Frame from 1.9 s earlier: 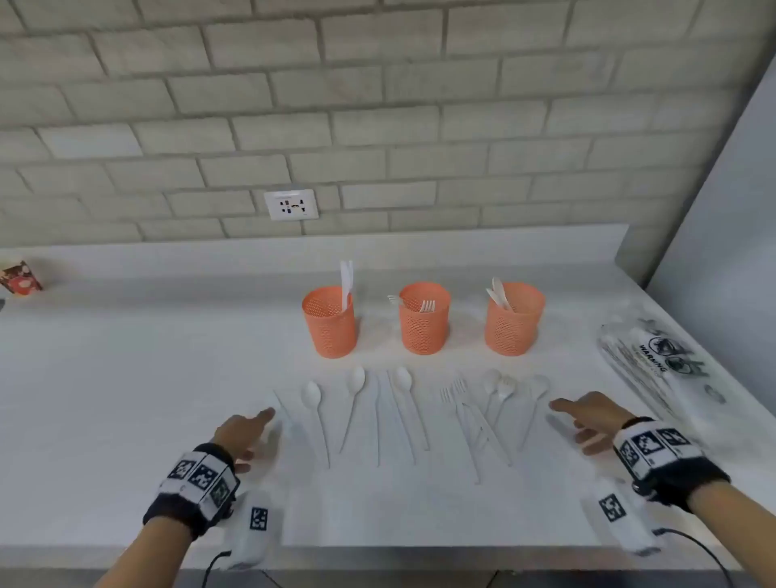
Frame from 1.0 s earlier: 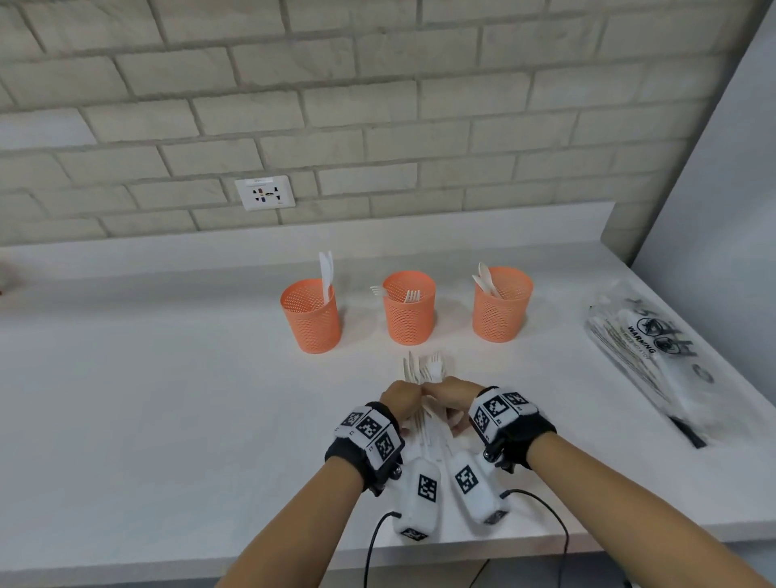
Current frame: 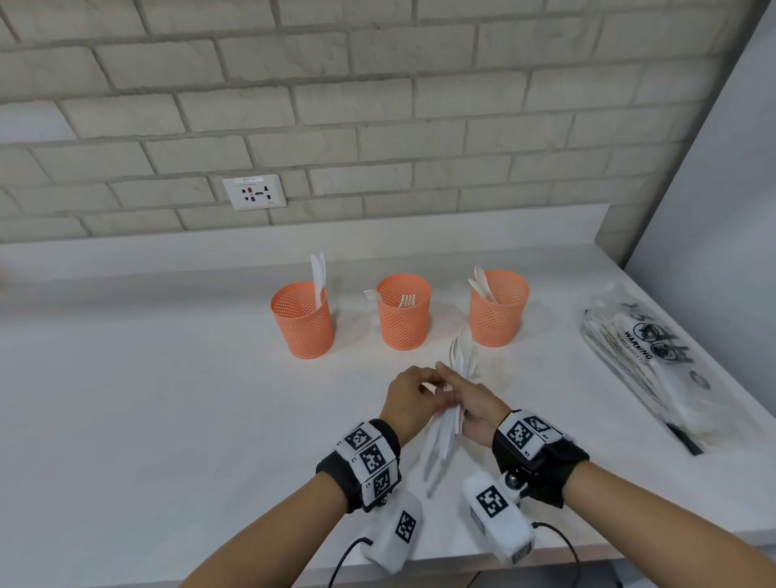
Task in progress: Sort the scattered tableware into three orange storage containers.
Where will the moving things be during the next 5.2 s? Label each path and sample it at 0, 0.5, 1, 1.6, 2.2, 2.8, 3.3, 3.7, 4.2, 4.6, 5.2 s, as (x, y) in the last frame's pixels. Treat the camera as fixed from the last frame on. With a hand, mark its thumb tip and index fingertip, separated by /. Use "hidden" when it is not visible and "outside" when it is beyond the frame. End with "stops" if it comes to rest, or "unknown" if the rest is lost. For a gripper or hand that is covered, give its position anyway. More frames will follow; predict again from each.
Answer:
bunch of white plastic cutlery: (452, 402) (447, 324) (445, 321) (444, 320) (432, 363) (428, 373) (426, 379) (427, 386) (436, 382) stops
bunch of white plastic knives: hidden hidden hidden hidden (366, 301) (381, 320) (369, 324) (323, 302) (374, 336) (372, 330) (328, 333)
left hand: (455, 389)/(448, 380) (392, 381)/(436, 400) (407, 371)/(440, 389) (417, 352)/(439, 376) (341, 270)/(353, 276) (402, 309)/(397, 318) (395, 302)/(398, 315) (310, 267)/(321, 264) (405, 330)/(389, 349) (402, 322)/(401, 333) (359, 329)/(363, 325)
right hand: (433, 366)/(421, 377) (422, 333)/(426, 333) (412, 337)/(414, 331) (417, 350)/(425, 350) (412, 398)/(427, 402) (413, 414)/(418, 412) (416, 417)/(416, 413) (426, 427)/(412, 419) (415, 403)/(396, 396) (416, 381)/(403, 384) (411, 390)/(414, 395)

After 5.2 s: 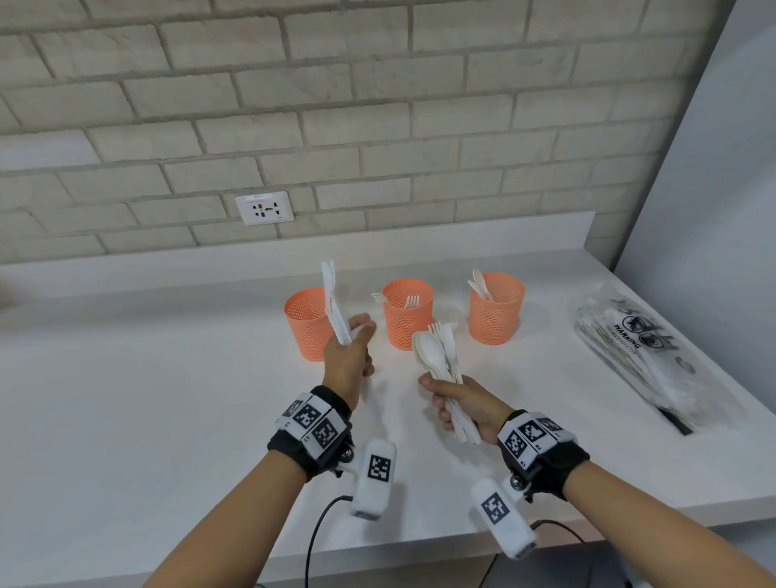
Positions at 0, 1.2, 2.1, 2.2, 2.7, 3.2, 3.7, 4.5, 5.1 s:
bunch of white plastic cutlery: (445, 373) (447, 356) (433, 387) (433, 391) (442, 399) (436, 398) (425, 396) (425, 388) (430, 390)
bunch of white plastic knives: (342, 330) (325, 282) (313, 291) stops
bunch of white plastic forks: hidden hidden hidden hidden (330, 345) (384, 382) (340, 363) (374, 369) (343, 345)
left hand: (370, 325)/(373, 322) (324, 259)/(309, 265) (404, 348)/(429, 371) (394, 345)/(421, 361) (345, 341)/(350, 341) (410, 370)/(413, 386) (364, 356)/(361, 359) (401, 368)/(399, 370) (351, 327)/(370, 349)
right hand: (420, 380)/(423, 384) (425, 364)/(432, 376) (407, 419)/(399, 414) (414, 421)/(400, 413) (418, 399)/(421, 407) (413, 388)/(408, 389) (423, 413)/(429, 410) (438, 411)/(439, 391) (447, 407)/(446, 387)

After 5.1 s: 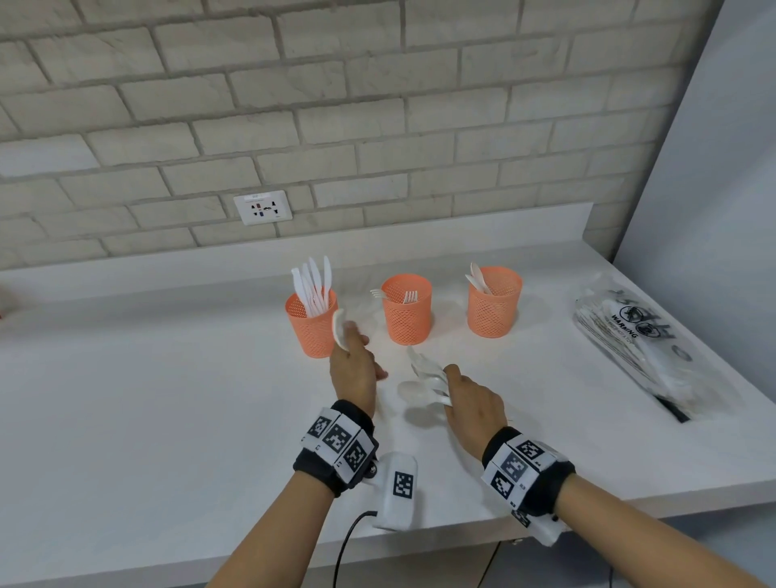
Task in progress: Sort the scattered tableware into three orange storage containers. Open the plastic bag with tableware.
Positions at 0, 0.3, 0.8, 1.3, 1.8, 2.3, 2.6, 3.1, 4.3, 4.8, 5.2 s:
bunch of white plastic cutlery: (430, 382) (437, 378) (433, 376) (441, 369) (479, 346) (522, 225) (510, 249) (488, 272) stops
bunch of white plastic forks: (344, 339) (398, 358) (389, 351) (336, 319) (372, 354) (358, 229) (383, 256) hidden (393, 284) stops
left hand: (352, 322)/(370, 343) (430, 354)/(423, 369) (415, 352)/(415, 355) (348, 297)/(354, 312) (392, 344)/(388, 378) (373, 203)/(394, 236) (399, 232)/(408, 265) (410, 259)/(405, 258) (446, 308)/(455, 300) unknown
right hand: (448, 399)/(447, 379) (448, 393)/(443, 369) (444, 394)/(443, 374) (444, 383)/(446, 382) (449, 335)/(458, 355) (503, 204)/(499, 233) (495, 233)/(495, 253) (481, 262)/(495, 237) (492, 297)/(480, 296) unknown

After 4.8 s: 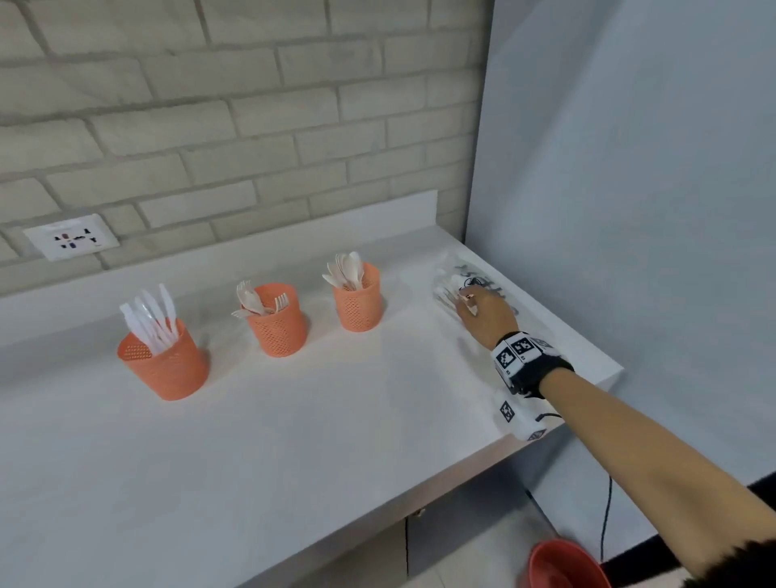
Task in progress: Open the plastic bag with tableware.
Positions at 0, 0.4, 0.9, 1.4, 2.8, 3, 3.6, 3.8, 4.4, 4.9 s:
clear plastic zip bag: hidden hidden hidden hidden (282, 339) (287, 341) (280, 346) (279, 341) (301, 349) (297, 341)

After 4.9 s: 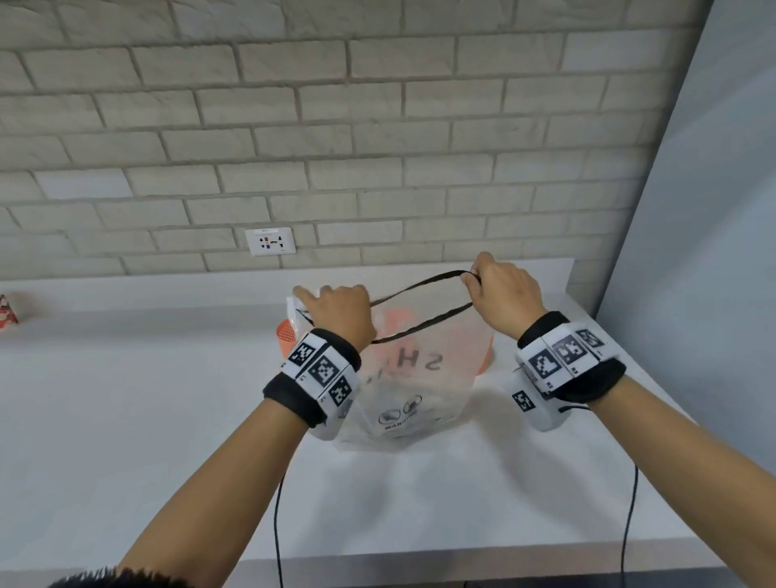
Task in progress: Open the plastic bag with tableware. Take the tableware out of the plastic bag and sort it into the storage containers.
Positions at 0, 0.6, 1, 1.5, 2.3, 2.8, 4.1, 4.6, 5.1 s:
clear plastic zip bag: (403, 366) (404, 413) (382, 421) (406, 424) (410, 433) (409, 439) (402, 403) (400, 410) (400, 413)
large bunch of white plastic cutlery: hidden hidden hidden hidden hidden hidden (399, 392) (391, 402) (389, 405)
left hand: (366, 320)/(354, 304) (348, 422)/(342, 424) (344, 390)/(346, 395) (348, 396)/(374, 412) (355, 423)/(345, 407) (366, 457)/(382, 448) (356, 413)/(366, 371) (350, 409)/(360, 370) (350, 410)/(358, 374)
right hand: (465, 269)/(478, 272) (442, 359)/(434, 350) (420, 441)/(437, 446) (455, 390)/(441, 385) (457, 380)/(451, 400) (421, 436)/(415, 435) (412, 408)/(412, 376) (380, 420)/(381, 384) (386, 425)/(393, 402)

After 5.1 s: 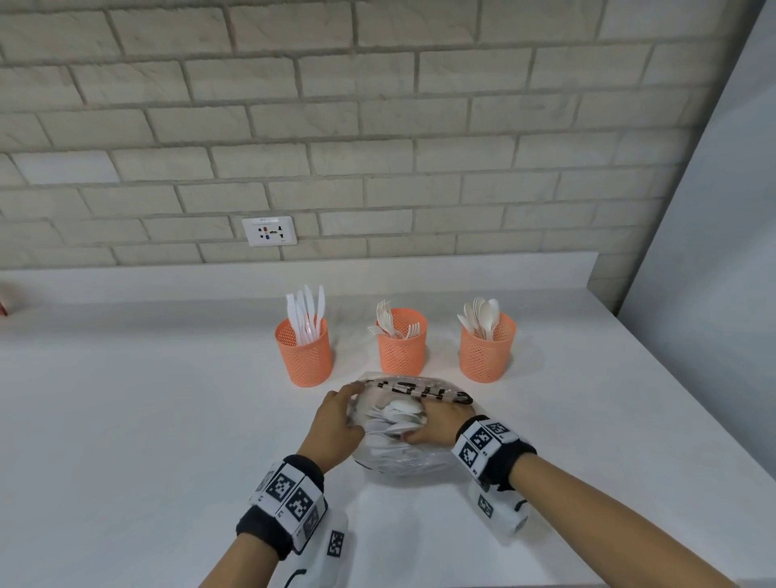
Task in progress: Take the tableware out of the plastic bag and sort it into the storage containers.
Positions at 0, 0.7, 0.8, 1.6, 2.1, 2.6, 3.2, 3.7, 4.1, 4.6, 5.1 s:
clear plastic zip bag: (410, 427) (408, 426) (405, 426) (407, 436) (406, 434) (405, 448) (413, 448) stops
large bunch of white plastic cutlery: (398, 417) (398, 414) (399, 415) (402, 424) (399, 417) (405, 378) (432, 332) (431, 328) (434, 344) (429, 362) (436, 358)
left hand: (356, 425)/(364, 384) (359, 419)/(364, 381) (354, 421)/(359, 382) (357, 429)/(357, 388) (354, 429)/(354, 387) (357, 441)/(360, 403) (393, 370)/(445, 385) (415, 360)/(439, 351) (395, 339)/(399, 334) (402, 314)/(397, 325) (389, 310)/(398, 314)
right hand: (395, 441)/(402, 413) (394, 437)/(401, 403) (398, 433)/(398, 402) (399, 444)/(397, 417) (392, 441)/(389, 407) (393, 413)/(392, 396) (404, 324)/(415, 325) (387, 345)/(408, 334) (403, 353)/(400, 354) (402, 366)/(399, 375) (410, 358)/(408, 370)

